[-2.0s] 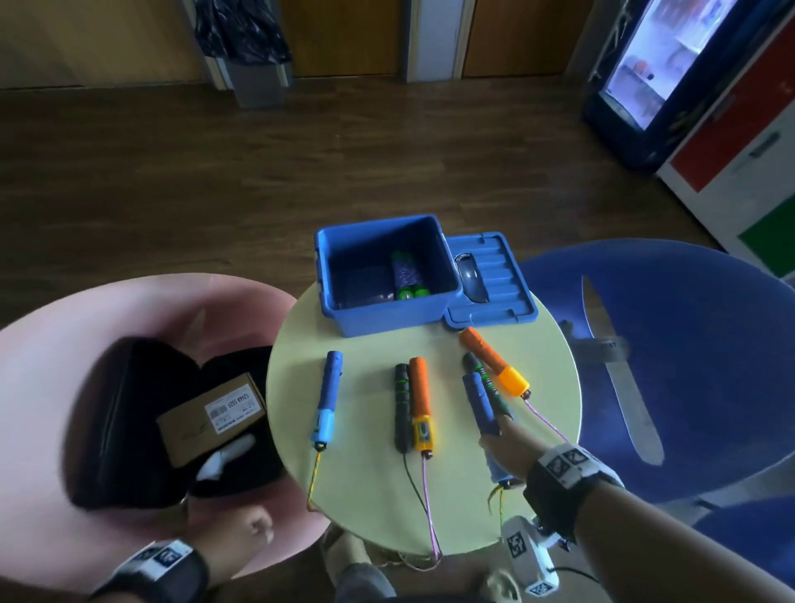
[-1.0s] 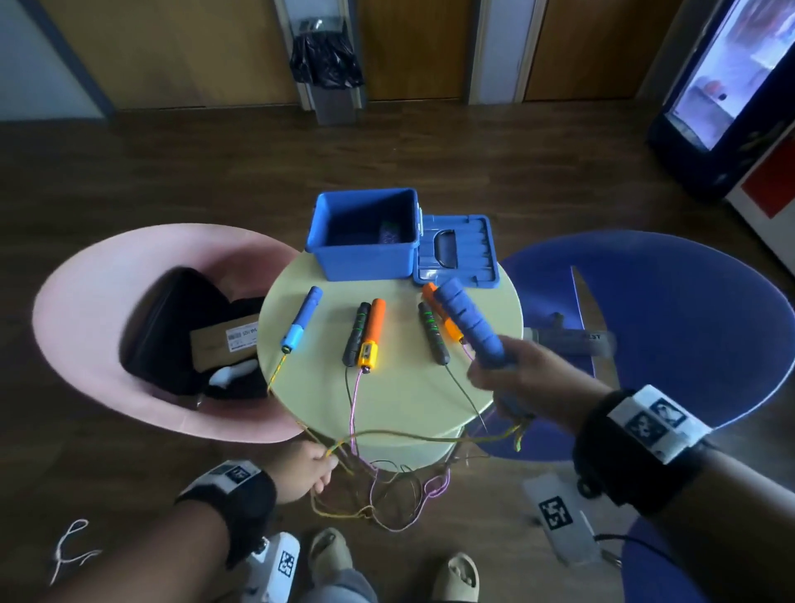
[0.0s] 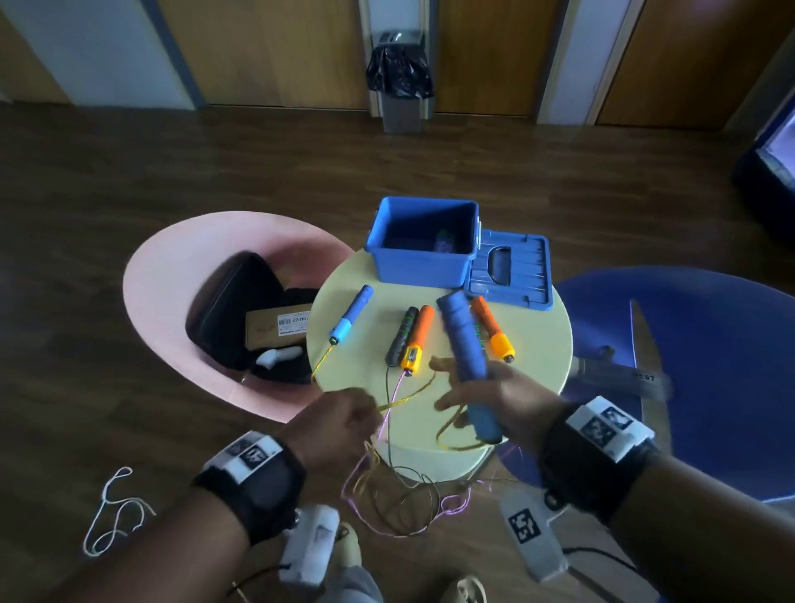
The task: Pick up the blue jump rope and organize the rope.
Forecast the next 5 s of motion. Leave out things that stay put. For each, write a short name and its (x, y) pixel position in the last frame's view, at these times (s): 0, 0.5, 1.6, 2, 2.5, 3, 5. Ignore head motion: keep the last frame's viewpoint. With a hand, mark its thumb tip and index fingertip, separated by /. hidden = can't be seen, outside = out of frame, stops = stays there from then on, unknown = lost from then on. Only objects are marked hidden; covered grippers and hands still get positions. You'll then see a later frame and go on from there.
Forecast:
blue-handled jump rope with yellow cord: (471, 366) (469, 333) (478, 349) (428, 364) (502, 290) (423, 383) (327, 426)
left hand: (380, 415)/(367, 430) (427, 395)/(432, 392) (377, 394)/(366, 417) (385, 353)/(391, 356) (382, 449)/(375, 465) (379, 403)/(377, 423) (324, 420)/(316, 418)
right hand: (449, 400)/(439, 388) (438, 368)/(443, 366) (467, 385)/(442, 355) (421, 406)/(420, 403) (461, 322)/(471, 319) (410, 421)/(413, 419) (376, 483)/(382, 501)

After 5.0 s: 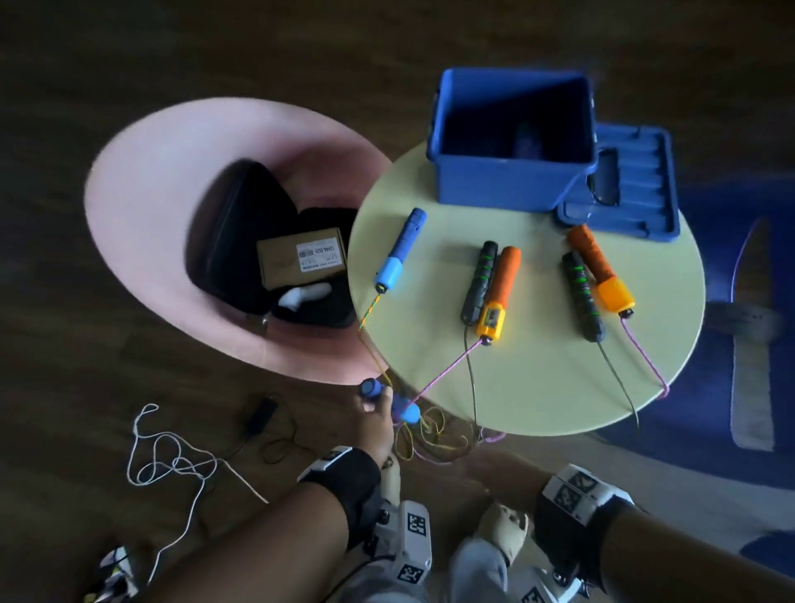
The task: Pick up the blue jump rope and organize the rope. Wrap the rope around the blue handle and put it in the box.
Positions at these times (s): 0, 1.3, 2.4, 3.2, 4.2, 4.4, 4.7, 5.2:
blue-handled jump rope with yellow cord: (390, 400) (392, 286) (667, 421) (476, 272) (708, 206) (722, 216) (730, 190) (754, 170)
left hand: (387, 394)/(374, 390) (396, 306)/(390, 300) (698, 430)/(632, 373) (383, 197)/(397, 234) (727, 77)/(662, 151) (715, 123)/(673, 172) (727, 93)/(684, 150) (751, 76)/(702, 134)
right hand: (466, 476)/(478, 499) (430, 267)/(444, 270) (766, 350)/(764, 359) (595, 235)/(576, 254) (723, 267)/(739, 195) (739, 254)/(763, 189) (740, 229)/(762, 162) (769, 203)/outside

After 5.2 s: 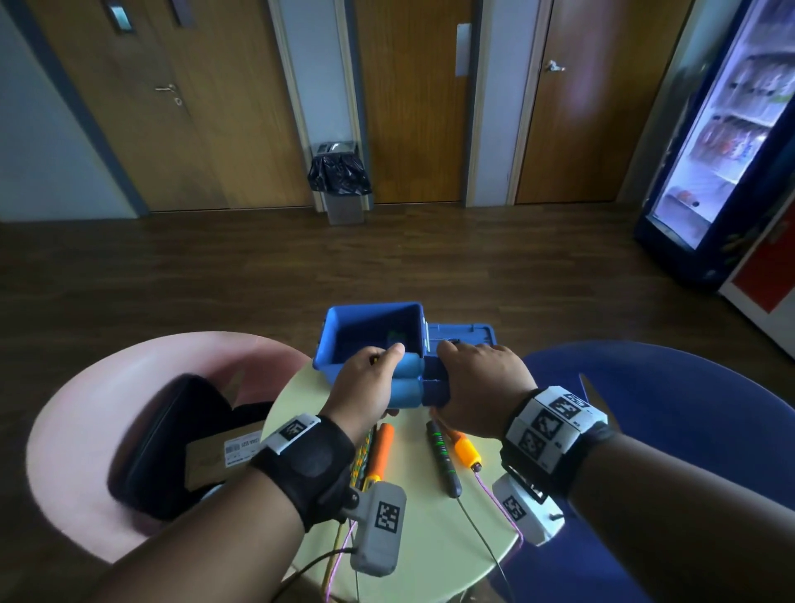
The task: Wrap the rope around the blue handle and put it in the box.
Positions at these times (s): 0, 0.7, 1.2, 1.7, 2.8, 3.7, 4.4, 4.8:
blue-handled jump rope with yellow cord: (424, 380) (519, 338) (521, 355) (518, 352) (456, 451) (475, 323) (465, 332) (458, 337)
left hand: (399, 343)/(400, 364) (438, 354)/(429, 392) (449, 383)/(426, 414) (470, 397)/(437, 416) (438, 378)/(399, 372) (480, 359)/(485, 367) (466, 379)/(476, 404) (467, 383)/(475, 405)
right hand: (435, 396)/(444, 373) (503, 375)/(476, 361) (511, 393)/(508, 383) (518, 370)/(522, 358) (485, 451)/(482, 438) (465, 356)/(481, 332) (473, 362)/(490, 337) (471, 360)/(489, 335)

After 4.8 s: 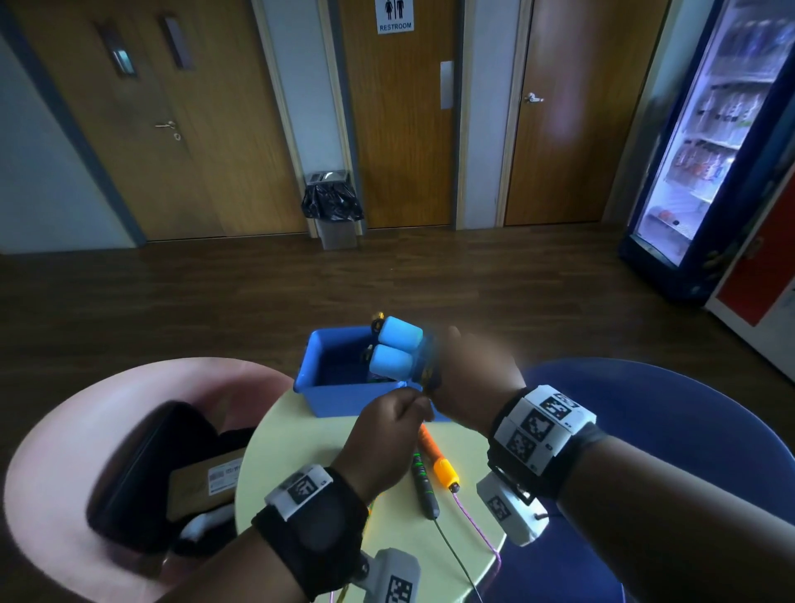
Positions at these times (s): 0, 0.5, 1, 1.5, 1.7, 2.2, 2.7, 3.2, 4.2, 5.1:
blue-handled jump rope with yellow cord: (416, 357) (419, 356) (437, 349) (423, 361) (418, 375) (423, 432) (445, 450) (446, 459) (434, 388) (434, 337)
left hand: (423, 400)/(430, 422) (427, 393)/(424, 417) (429, 394)/(405, 413) (430, 407)/(410, 420) (431, 409)/(417, 404) (432, 421)/(414, 416) (435, 415)/(411, 429) (431, 395)/(386, 401) (408, 381)/(397, 389) (448, 423)/(455, 455)
right hand: (430, 379)/(447, 354) (429, 379)/(446, 355) (432, 368)/(443, 356) (435, 374)/(445, 356) (434, 398)/(438, 363) (461, 417)/(429, 395) (478, 425)/(466, 409) (477, 443)/(466, 423) (463, 398)/(458, 366) (463, 351)/(470, 334)

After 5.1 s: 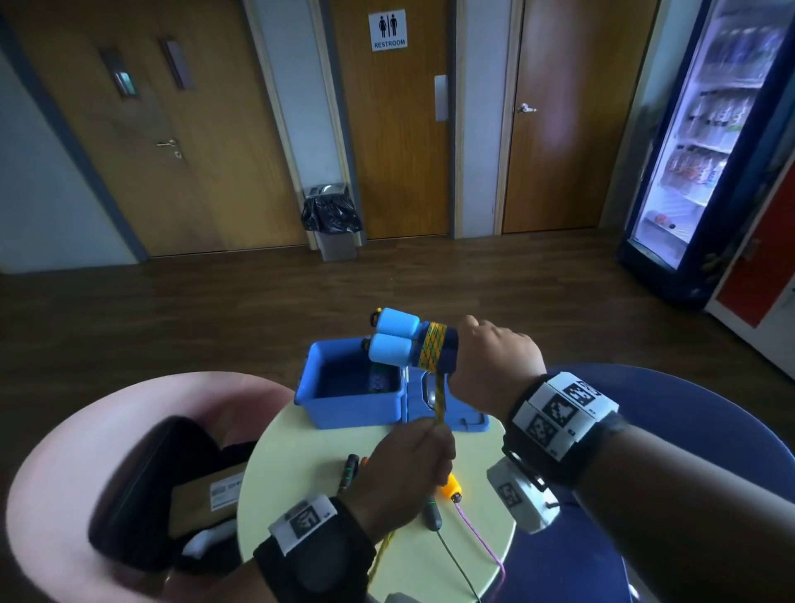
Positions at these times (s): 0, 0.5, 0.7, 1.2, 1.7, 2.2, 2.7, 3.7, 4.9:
blue-handled jump rope with yellow cord: (429, 347) (427, 429) (431, 454) (456, 456) (462, 428) (438, 375) (424, 341) (406, 348) (423, 326)
left hand: (444, 432)/(452, 464) (424, 432)/(415, 424) (433, 429)/(439, 421) (442, 403)/(436, 415) (434, 375)/(437, 389) (455, 407)/(443, 413) (431, 383)/(439, 406) (434, 367)/(437, 371) (421, 363)/(432, 386)
right hand: (458, 361)/(465, 343) (454, 425)/(451, 411) (467, 449)/(460, 436) (493, 441)/(483, 425) (490, 441)/(481, 407) (460, 403)/(458, 363) (434, 368)/(455, 341) (431, 394)/(433, 391) (457, 354)/(441, 356)

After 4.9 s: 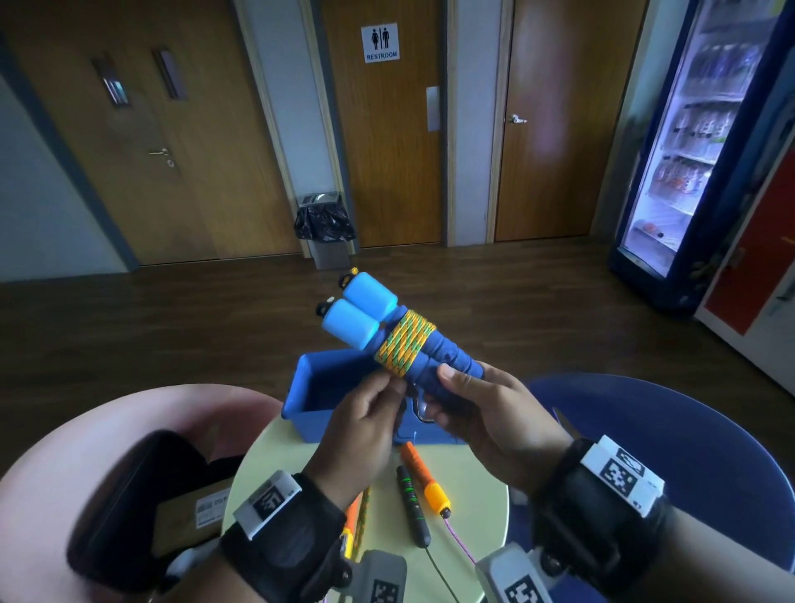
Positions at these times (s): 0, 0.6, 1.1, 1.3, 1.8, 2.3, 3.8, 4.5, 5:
blue-handled jump rope with yellow cord: (405, 343) (407, 369) (429, 456) (438, 455) (447, 448) (403, 366) (474, 479) (470, 482) (465, 472)
left hand: (403, 380)/(414, 404) (404, 418)/(406, 448) (408, 420)/(412, 416) (411, 406)/(413, 413) (433, 395)/(443, 413) (430, 395)/(418, 420) (438, 403)/(434, 421) (403, 356)/(394, 391) (390, 360)/(380, 393)
right hand: (439, 372)/(424, 373) (438, 388)/(459, 370) (451, 417)/(448, 405) (468, 408)/(460, 402) (500, 404)/(473, 396) (465, 356)/(453, 352) (501, 416)/(477, 409) (527, 419)/(477, 394) (519, 413)/(477, 400)

